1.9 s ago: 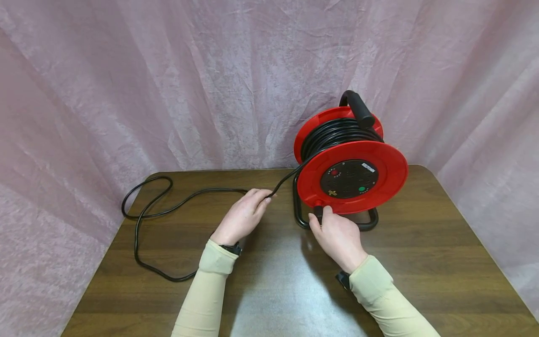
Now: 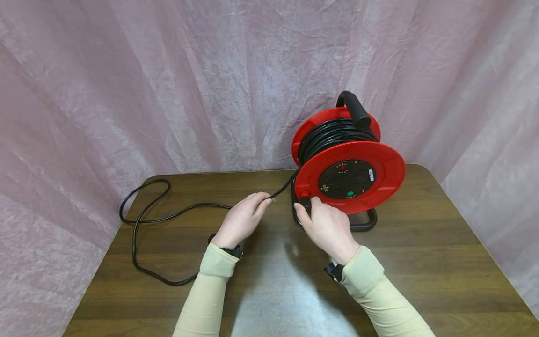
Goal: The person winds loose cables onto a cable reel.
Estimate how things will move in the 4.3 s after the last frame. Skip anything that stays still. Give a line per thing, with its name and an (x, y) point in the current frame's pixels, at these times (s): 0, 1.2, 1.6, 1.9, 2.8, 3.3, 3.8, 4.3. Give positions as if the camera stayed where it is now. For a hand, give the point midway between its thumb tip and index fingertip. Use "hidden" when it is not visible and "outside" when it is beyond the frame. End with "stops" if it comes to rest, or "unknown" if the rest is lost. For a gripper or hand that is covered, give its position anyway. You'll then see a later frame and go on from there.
right hand: (302, 209) (298, 202) (297, 198) (298, 194) (306, 185) (309, 181) (315, 176) (331, 167)

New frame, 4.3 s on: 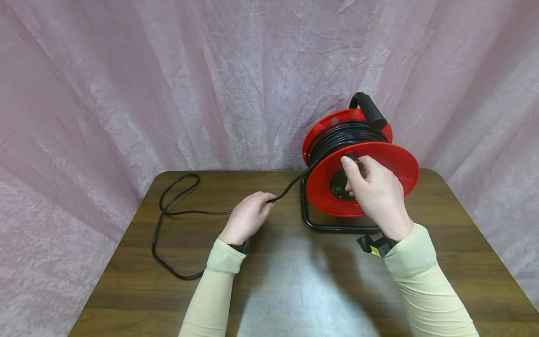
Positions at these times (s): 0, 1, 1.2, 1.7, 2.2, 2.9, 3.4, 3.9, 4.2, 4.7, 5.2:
black power cable with plug: (191, 212) (191, 213) (190, 213) (190, 214) (192, 216) (192, 215) (194, 216) (197, 214) (201, 212) (207, 209) (209, 209)
left hand: (273, 202) (267, 199) (266, 198) (264, 198) (263, 198) (259, 195) (260, 193) (259, 192) (262, 191) stops
right hand: (345, 168) (363, 163) (364, 164) (371, 164) (389, 166) (400, 169) (407, 176) (410, 185) (410, 191) (403, 202) (400, 206)

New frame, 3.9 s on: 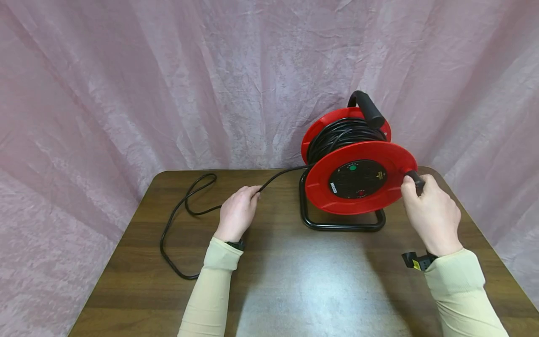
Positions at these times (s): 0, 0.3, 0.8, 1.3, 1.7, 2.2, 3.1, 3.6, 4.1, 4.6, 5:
black power cable with plug: (196, 213) (200, 212) (206, 209) (208, 208) (212, 207) (222, 193) (223, 181) (224, 177) (225, 178) (228, 180) (229, 181)
right hand: (410, 183) (409, 189) (402, 200) (400, 204) (393, 211) (376, 219) (358, 220) (347, 222) (341, 223) (335, 222) (331, 222)

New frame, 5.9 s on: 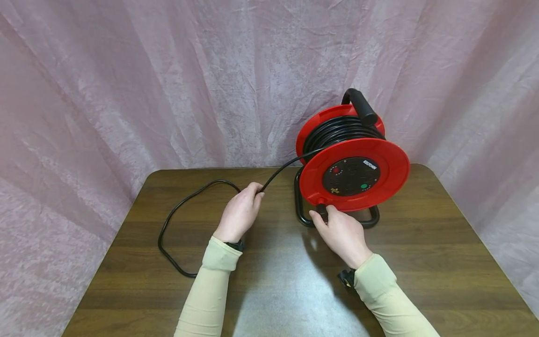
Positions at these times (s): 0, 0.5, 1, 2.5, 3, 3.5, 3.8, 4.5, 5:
black power cable with plug: (225, 182) (225, 184) (226, 184) (226, 187) (227, 187) (228, 189) (228, 190) (237, 192) (242, 190)
left hand: (261, 193) (261, 192) (258, 190) (255, 190) (255, 189) stops
right hand: (316, 216) (312, 215) (308, 212) (304, 196) (305, 191) (309, 182) (315, 175) (324, 167) (337, 162)

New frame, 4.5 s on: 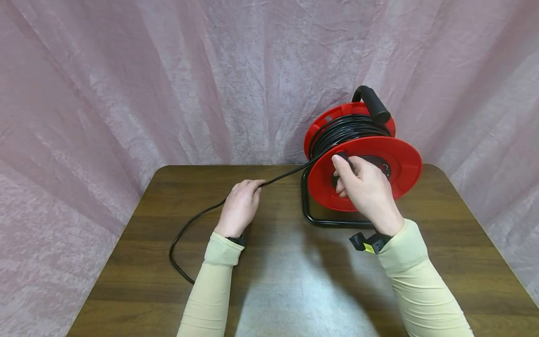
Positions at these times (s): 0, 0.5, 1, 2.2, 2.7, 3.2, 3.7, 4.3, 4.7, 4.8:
black power cable with plug: (244, 190) (249, 188) (248, 183) (250, 182) (251, 182) stops
right hand: (334, 166) (347, 162) (356, 161) (385, 162) (394, 165) (403, 171) (407, 183) (406, 195) (402, 201) (401, 203)

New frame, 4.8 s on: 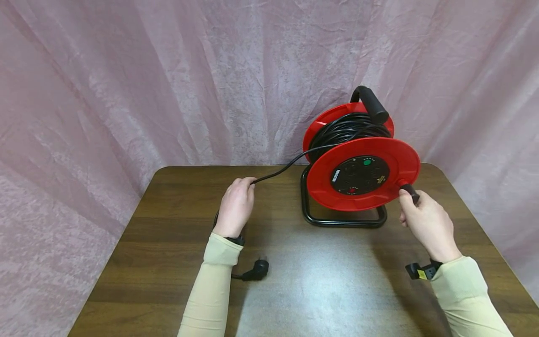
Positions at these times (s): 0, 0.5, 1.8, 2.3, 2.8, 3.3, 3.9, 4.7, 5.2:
black power cable with plug: (254, 181) (252, 181) (255, 184) (256, 183) (255, 182) (255, 181) (258, 183) (266, 184) (268, 187)
left hand: (252, 182) (250, 183) (253, 185) (254, 184) (252, 183) (253, 185) (256, 187) (265, 190) (266, 191)
right hand: (400, 200) (395, 205) (374, 217) (368, 218) (359, 218) (344, 220) (335, 219) (321, 215) (316, 211)

